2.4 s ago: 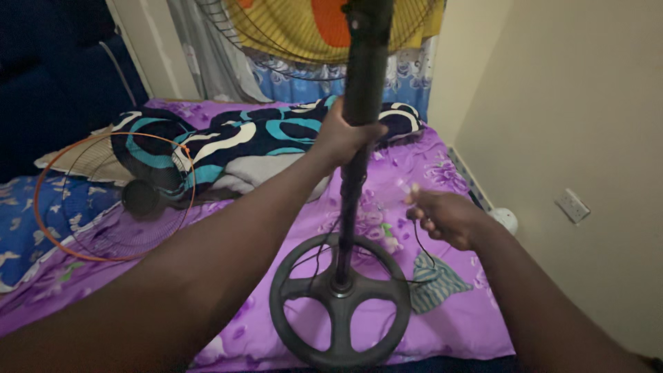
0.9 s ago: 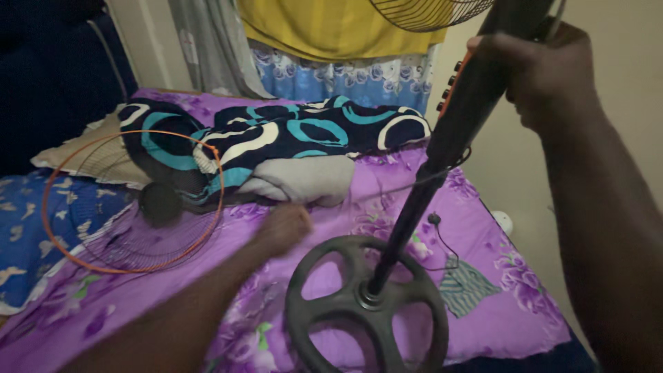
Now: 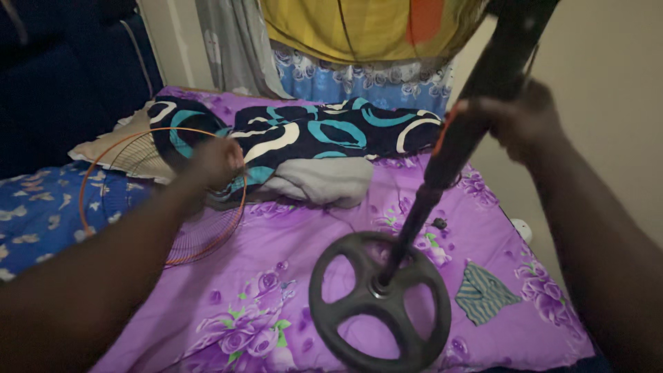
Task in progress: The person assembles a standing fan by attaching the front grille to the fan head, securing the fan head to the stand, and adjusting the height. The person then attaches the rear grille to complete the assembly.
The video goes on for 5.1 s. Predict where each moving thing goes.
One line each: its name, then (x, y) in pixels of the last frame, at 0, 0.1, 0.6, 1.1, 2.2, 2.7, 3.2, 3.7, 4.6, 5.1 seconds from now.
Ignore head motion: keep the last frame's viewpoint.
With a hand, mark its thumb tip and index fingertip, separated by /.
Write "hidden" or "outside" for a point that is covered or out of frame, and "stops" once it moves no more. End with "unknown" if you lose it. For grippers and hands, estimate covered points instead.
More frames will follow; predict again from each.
black standing fan with orange blades: (460, 135) (455, 148) (470, 146) (476, 134) (520, 165) (526, 172) (523, 176) (522, 173) stops
small metal screwdriver: (530, 64) (523, 85) (530, 96) (490, 123) (550, 146) (559, 159) (550, 167) (545, 173) (534, 172) (537, 171)
left hand: (243, 169)/(239, 165) (247, 202)/(242, 198) (417, 178)/(411, 165) (467, 141)/(477, 142) (515, 185)/(519, 171) (522, 203)/(526, 181) (505, 168)/(513, 174) (503, 168)/(517, 174) (498, 204)/(498, 205) (502, 209)/(513, 186)
right hand: (469, 111)/(473, 97) (466, 121)/(471, 107) (475, 124)/(486, 115) (458, 127)/(509, 113) (503, 145)/(541, 148) (511, 155)/(544, 155) (505, 163)/(552, 163) (501, 169)/(522, 166) (489, 173)/(525, 166) (502, 165)/(535, 167)

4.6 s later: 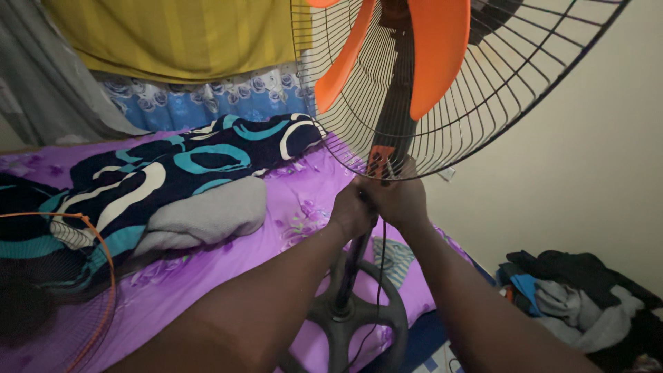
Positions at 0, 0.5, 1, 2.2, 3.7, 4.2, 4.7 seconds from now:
black standing fan with orange blades: (380, 169) (381, 167) (380, 168) (383, 164) (284, 242) (242, 316) (236, 356)
small metal screwdriver: (391, 169) (392, 166) (393, 159) hidden (333, 210) (289, 308) (282, 351)
left hand: (375, 197)/(375, 198) (379, 201)/(380, 180) (388, 200)/(381, 182) (384, 222)/(369, 200) outside/(189, 357) outside outside
right hand: (358, 180)/(383, 165) (365, 169)/(390, 163) (362, 165)/(380, 162) (379, 131)/(393, 125) (298, 205)/(303, 218) (263, 282)/(268, 290) (259, 322)/(266, 332)

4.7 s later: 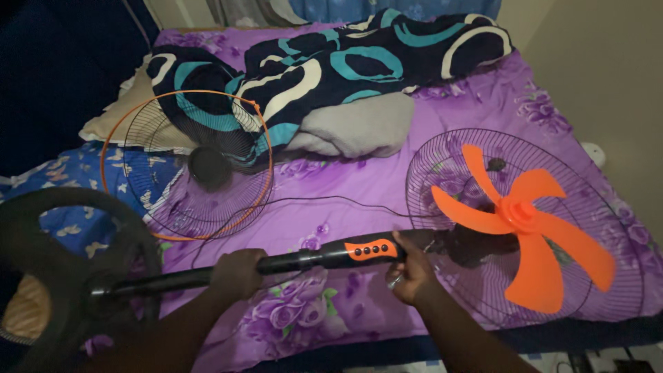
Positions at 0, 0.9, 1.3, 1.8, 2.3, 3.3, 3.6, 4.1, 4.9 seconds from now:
black standing fan with orange blades: (370, 251) (383, 263) (353, 272) (264, 358) outside outside outside outside outside
small metal screwdriver: (410, 265) (433, 267) hidden hidden hidden hidden hidden outside outside
left hand: (259, 278)/(264, 266) (287, 340)/(286, 327) outside outside unknown
right hand: (397, 233)/(400, 244) (408, 241)/(414, 251) (387, 260)/(394, 260) outside outside outside outside outside outside

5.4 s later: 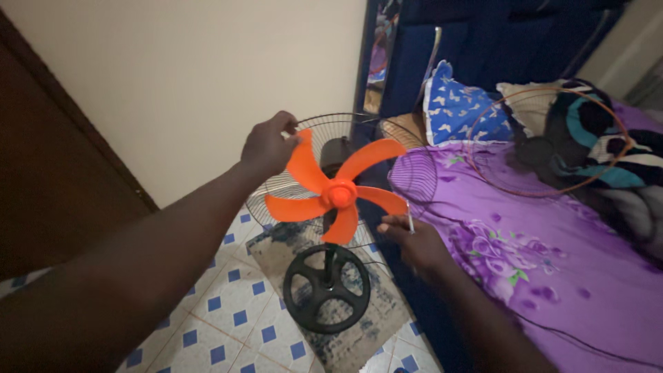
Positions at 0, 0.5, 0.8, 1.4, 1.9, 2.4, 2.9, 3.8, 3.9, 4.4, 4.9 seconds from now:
black standing fan with orange blades: (334, 225) (333, 228) (321, 229) stops
black wire front grille: (541, 147) (541, 147) (541, 147) (541, 147) (541, 147) (541, 147) (541, 147) (537, 180) (545, 195) (587, 272) (593, 368)
orange grille rim ring: (549, 141) (549, 141) (549, 141) (549, 141) (549, 141) (549, 141) (549, 141) (550, 150) (578, 157) (612, 239) (609, 318)
small metal screwdriver: (410, 222) (428, 245) (438, 259) (516, 268) (597, 235) (642, 163) hidden hidden hidden hidden hidden
left hand: (300, 140)/(292, 124) (294, 141)/(274, 108) (339, 234)/(328, 227) (427, 298)/(419, 280) (487, 271)/(480, 258) (546, 212)/(533, 205) (537, 189)/(525, 185) (533, 195)/(519, 189) (535, 196)/(520, 183) (536, 309)/(539, 269) (494, 369)/(491, 355)
right hand: (383, 230)/(382, 225) (400, 253)/(397, 247) (413, 272)/(408, 267) (489, 263)/(482, 261) (560, 230)/(554, 235) (616, 164)/(619, 175) (600, 159)/(611, 167) (613, 165)/(627, 175) (633, 171)/(643, 176) outside outside

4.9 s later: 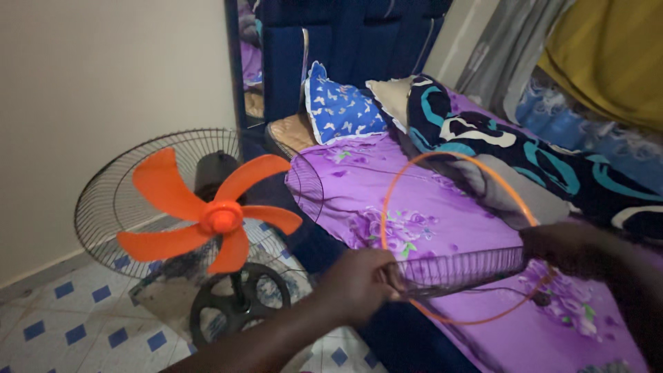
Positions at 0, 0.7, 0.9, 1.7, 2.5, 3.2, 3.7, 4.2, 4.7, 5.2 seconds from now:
black wire front grille: (458, 271) (299, 278) (265, 251) (217, 203) (219, 195) (199, 201) (204, 195) (212, 194) (252, 198) (249, 199)
orange grille rim ring: (466, 238) (408, 295) (366, 275) (320, 323) (317, 229) (238, 193) (210, 194) (211, 186) (256, 190) (251, 193)
small metal screwdriver: hidden (461, 275) (412, 258) hidden (356, 227) (206, 203) (134, 196) (348, 222) (324, 270) (289, 286)
left hand: (396, 297)/(392, 287) (237, 293)/(212, 270) (184, 235)/(166, 216) (154, 149)/(138, 140) (175, 161)/(157, 144) (165, 149)/(176, 151) (169, 140)/(178, 144) (146, 141)/(160, 133) (145, 142)/(157, 130) (140, 144)/(151, 134)
right hand: (529, 247)/(528, 250) (444, 282)/(435, 285) (386, 272)/(386, 276) (327, 266)/(324, 279) (341, 229)/(339, 238) (173, 201)/(173, 211) (88, 207)/(105, 205) (327, 215)/(322, 225) (312, 259)/(307, 261) (293, 269)/(293, 266)

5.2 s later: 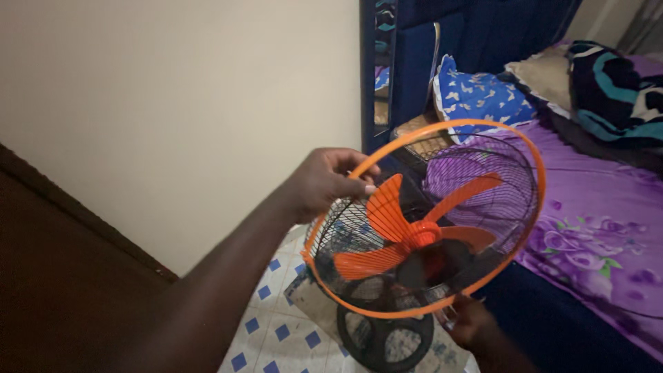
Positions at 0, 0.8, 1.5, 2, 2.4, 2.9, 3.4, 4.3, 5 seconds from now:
black wire front grille: (425, 226) (432, 233) (432, 235) (431, 232) (433, 234) (435, 233) (433, 234) (436, 243) (437, 243)
orange grille rim ring: (425, 219) (431, 226) (434, 227) (430, 218) (430, 221) (436, 220) (440, 229) stops
small metal screwdriver: (451, 314) (437, 316) (443, 311) (450, 307) (451, 309) (450, 305) (444, 308) (442, 319) (445, 320)
left hand: (371, 190)/(375, 177) (374, 199)/(376, 182) (381, 198)/(379, 174) (368, 183)/(371, 160) (369, 177)/(365, 166) (368, 181)/(367, 170) stops
right hand: (454, 296)/(453, 292) (447, 291)/(439, 287) (452, 291)/(440, 285) (452, 287)/(444, 282) (451, 286)/(445, 281) (457, 289)/(443, 283) (453, 286)/(445, 278) (438, 311)/(443, 293) (458, 301)/(447, 295)

